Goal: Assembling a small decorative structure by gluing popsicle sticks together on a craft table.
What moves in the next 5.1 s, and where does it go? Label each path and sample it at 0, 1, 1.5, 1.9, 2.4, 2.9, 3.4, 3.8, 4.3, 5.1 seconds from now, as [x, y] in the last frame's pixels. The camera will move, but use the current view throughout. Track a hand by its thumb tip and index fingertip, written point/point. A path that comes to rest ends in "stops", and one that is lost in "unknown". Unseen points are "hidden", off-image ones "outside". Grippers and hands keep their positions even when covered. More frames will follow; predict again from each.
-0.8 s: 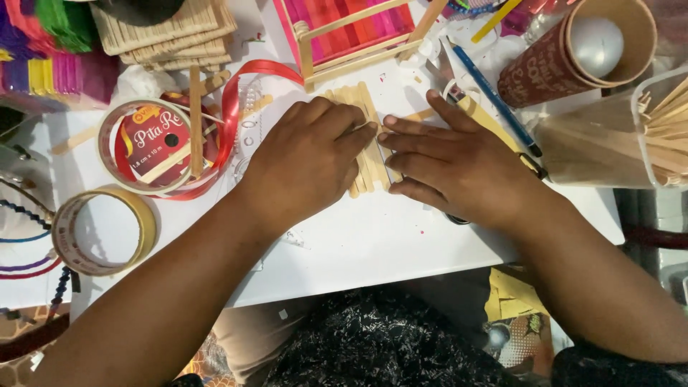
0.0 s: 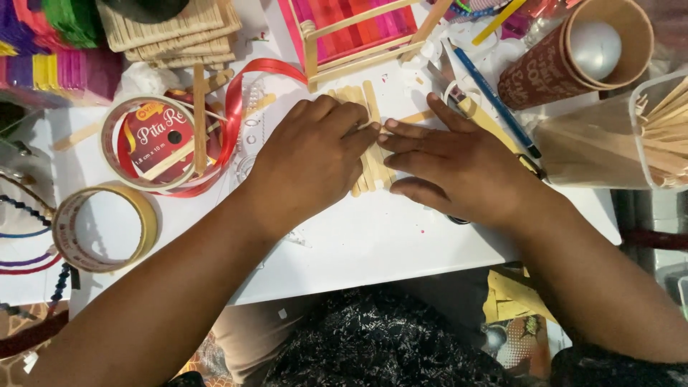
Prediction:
plain popsicle stick panel with crosspiece: [362, 140] [364, 141] [363, 140] [362, 140] [362, 140] [362, 139] [369, 145] [349, 154] [381, 247] [676, 41]
popsicle stick frame with pink and red base: [355, 24] [355, 24] [355, 24] [355, 24] [355, 24] [355, 24] [355, 24] [355, 24] [355, 24] outside
left hand: [350, 150]/[374, 129] [349, 141]/[368, 138] [362, 140]/[371, 133] [351, 155]/[375, 132] [347, 154]/[376, 129] [345, 152]/[373, 127] [327, 162]/[298, 173] [365, 168]/[366, 157] [381, 242]/[388, 231] [404, 49]/outside
right hand: [395, 185]/[392, 164] [389, 146]/[385, 135] [391, 152]/[385, 145] [394, 154]/[385, 143] [409, 149]/[388, 139] [416, 134]/[403, 113] [432, 150]/[427, 134] [421, 161]/[417, 148] [454, 248]/[423, 222] [571, 100]/[639, 8]

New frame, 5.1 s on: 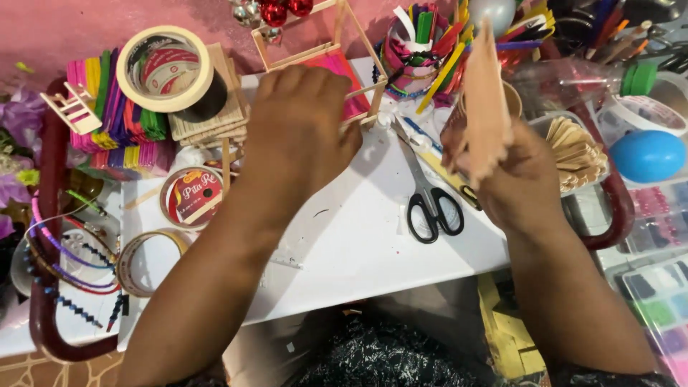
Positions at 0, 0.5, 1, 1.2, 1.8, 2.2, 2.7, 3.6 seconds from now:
plain popsicle stick panel with crosspiece: [486, 102] [419, 64] [340, 115] [349, 118] [343, 118] stops
popsicle stick frame with pink and red base: [323, 75] [321, 114] [308, 136] stops
left hand: [349, 121]/[343, 92] [317, 128]/[327, 123] [270, 143]/[289, 116] [317, 104]/[322, 96] [345, 100]/[337, 125] stops
right hand: [446, 138]/[463, 89] [415, 119]/[426, 94] [352, 150]/[355, 138] stops

